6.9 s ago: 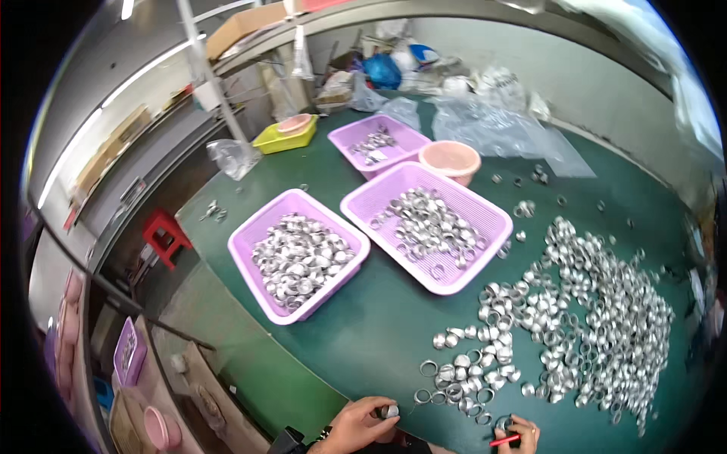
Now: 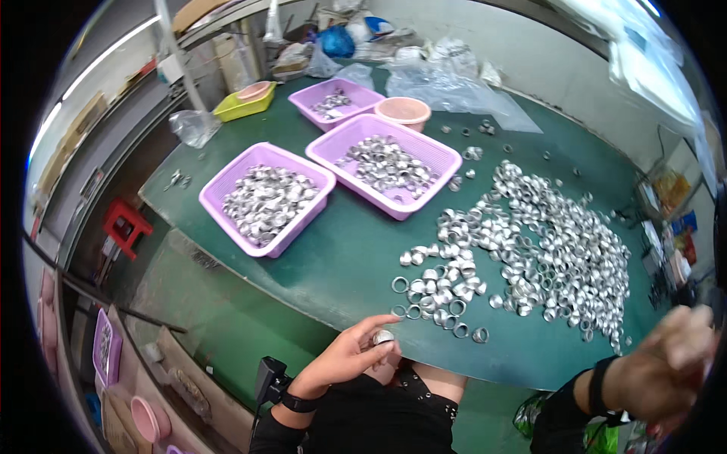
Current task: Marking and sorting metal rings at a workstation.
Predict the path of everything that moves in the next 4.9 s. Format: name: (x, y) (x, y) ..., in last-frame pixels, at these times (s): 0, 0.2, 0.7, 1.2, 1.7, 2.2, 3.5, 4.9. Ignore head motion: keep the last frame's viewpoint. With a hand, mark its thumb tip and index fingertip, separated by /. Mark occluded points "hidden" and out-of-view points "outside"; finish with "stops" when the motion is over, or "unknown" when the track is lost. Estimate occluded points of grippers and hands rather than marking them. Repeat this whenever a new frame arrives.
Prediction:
red pencil: hidden (530, 374) (491, 362) (486, 360) (456, 364) (453, 358) (494, 357) (440, 356)
silver metal ring: (383, 338) (386, 337) (388, 326) (386, 341) (416, 345) (413, 347) (401, 333) (411, 330)
silver metal ring: (480, 335) (480, 335) (486, 342) (478, 345) (437, 345) (433, 342) (481, 341) (485, 337)
left hand: (392, 346)/(398, 319) (399, 342)/(396, 334) (393, 335)/(392, 317) (394, 351)/(389, 331) (416, 359)/(419, 333) (412, 365)/(409, 334) (400, 340)/(398, 323) (403, 337)/(415, 317)

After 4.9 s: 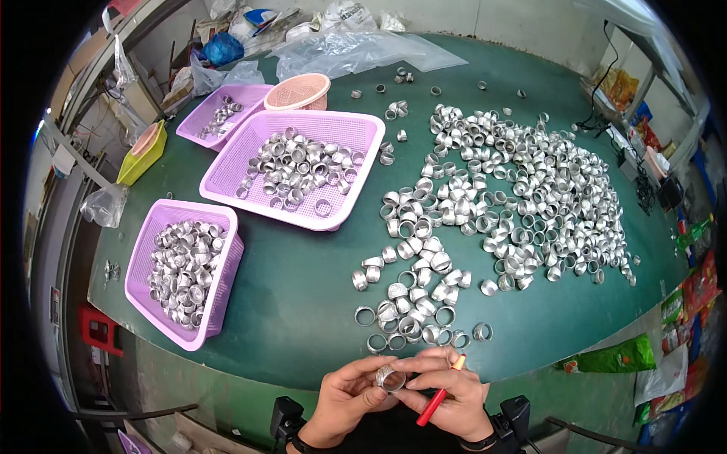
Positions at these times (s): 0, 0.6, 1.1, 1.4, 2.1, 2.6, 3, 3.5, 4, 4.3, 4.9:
red pencil: (438, 396) (456, 391) (414, 394) (423, 386) (497, 375) (507, 363) (507, 361) (496, 332) (507, 347) (517, 332) (509, 345)
silver metal ring: (390, 378) (384, 387) (376, 384) (375, 386) (346, 394) (237, 186) hidden hidden hidden hidden hidden
left hand: (384, 391)/(389, 357) (384, 400)/(380, 379) (375, 395)/(374, 377) (375, 396)/(370, 379) (343, 396)/(341, 378) (225, 197)/(205, 164) (291, 349)/(303, 344) (380, 351)/(376, 338) (239, 165)/(241, 162) (280, 158)/(268, 164) (248, 260)/(249, 250)
right hand: (392, 400)/(410, 385) (437, 381)/(430, 373) (395, 393)/(404, 388) (402, 383)/(410, 377) (493, 369)/(479, 365) (503, 348)/(493, 352) (502, 346)/(492, 351) (474, 337)/(481, 320) (484, 345)/(492, 334) (483, 350)/(492, 337) (485, 341)/(493, 329)

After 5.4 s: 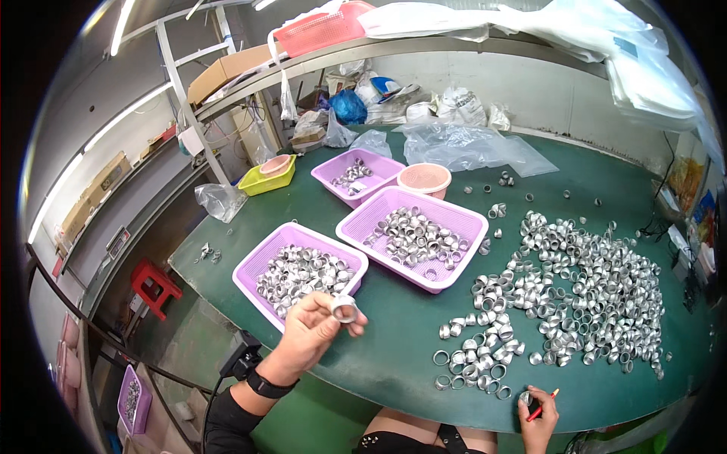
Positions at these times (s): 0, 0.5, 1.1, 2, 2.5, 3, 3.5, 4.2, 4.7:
red pencil: (541, 407) (526, 411) (492, 410) (496, 400) (500, 400) (501, 400) (495, 403) (499, 403) (493, 403)
silver metal ring: (526, 398) (503, 401) (462, 403) (469, 396) (470, 394) (472, 398) (471, 403) (465, 402) (442, 397)
silver metal ring: (344, 310) (393, 359) (436, 397) (449, 396) (455, 397) (444, 396) (441, 399) (441, 402) (421, 404)
left hand: (331, 322)/(339, 313) (408, 387)/(413, 373) (439, 405)/(435, 396) (443, 404)/(447, 385) (454, 408)/(453, 384) (449, 410)/(449, 383) (459, 423)/(464, 390) (461, 416)/(464, 391) (440, 413)/(442, 392)
right hand: (522, 405)/(531, 395) (496, 413)/(514, 398) (456, 419)/(475, 400) (464, 408)/(479, 394) (462, 409)/(486, 392) (476, 406)/(482, 392) (487, 397)/(473, 394) (471, 411)/(477, 396) (488, 401)/(483, 391)

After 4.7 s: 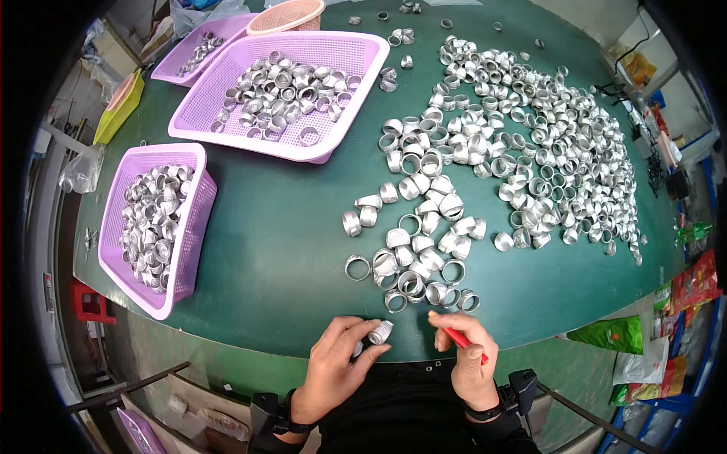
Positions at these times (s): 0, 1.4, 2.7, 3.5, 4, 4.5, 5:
red pencil: (460, 338) (444, 308) (443, 330) (456, 339) (459, 335) (453, 333) (477, 341)
silver metal ring: (381, 331) (170, 298) (266, 142) hidden hidden hidden hidden
silver metal ring: hidden hidden (347, 305) (311, 294) (277, 291) (277, 291) (311, 329)
left hand: (386, 351)/(378, 325) (185, 281)/(179, 264) (273, 208)/(250, 133) (309, 311)/(309, 288) (329, 368)/(325, 361) (278, 358)/(266, 340) (330, 338)/(310, 311)
right hand: (452, 340)/(438, 316) (410, 302)/(412, 292) (418, 340)/(422, 324) (421, 350)/(429, 332) (423, 348)/(436, 328) (426, 349)/(428, 327) (442, 360)/(441, 337)

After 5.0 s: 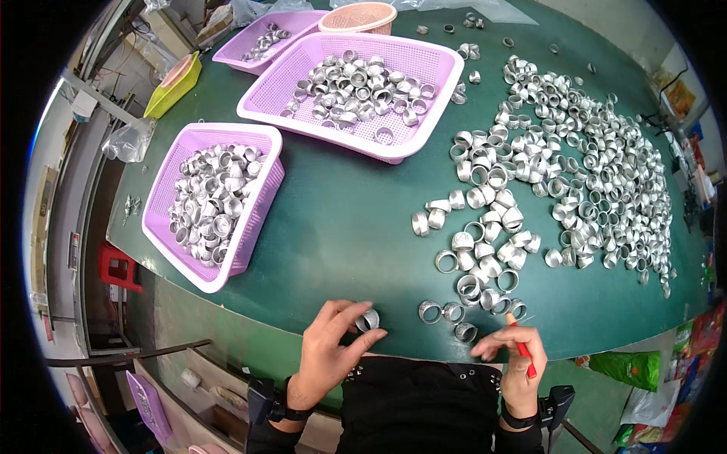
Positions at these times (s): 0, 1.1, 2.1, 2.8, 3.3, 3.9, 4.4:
red pencil: (521, 346) (438, 342) (431, 343) (513, 342) (508, 338) (506, 356) (513, 334)
silver metal ring: (367, 320) (377, 335) (385, 350) (371, 348) (391, 360) (418, 376) (400, 369)
silver metal ring: (466, 333) (466, 333) (466, 333) (465, 330) (474, 332) (465, 361) (479, 329)
silver metal ring: (429, 312) (429, 312) (429, 312) (429, 312) (429, 312) (449, 368) (423, 358)
left hand: (380, 332)/(366, 304) (383, 353)/(381, 322) (391, 364)/(381, 333) (399, 355)/(393, 329) (426, 338)/(413, 307) (443, 380)/(439, 351) (425, 368)/(410, 345)
right hand: (489, 362)/(488, 340) (408, 343)/(415, 327) (400, 355)/(409, 329) (469, 346)/(487, 330) (464, 347)/(482, 328) (459, 378)/(480, 354) (472, 345)/(487, 331)

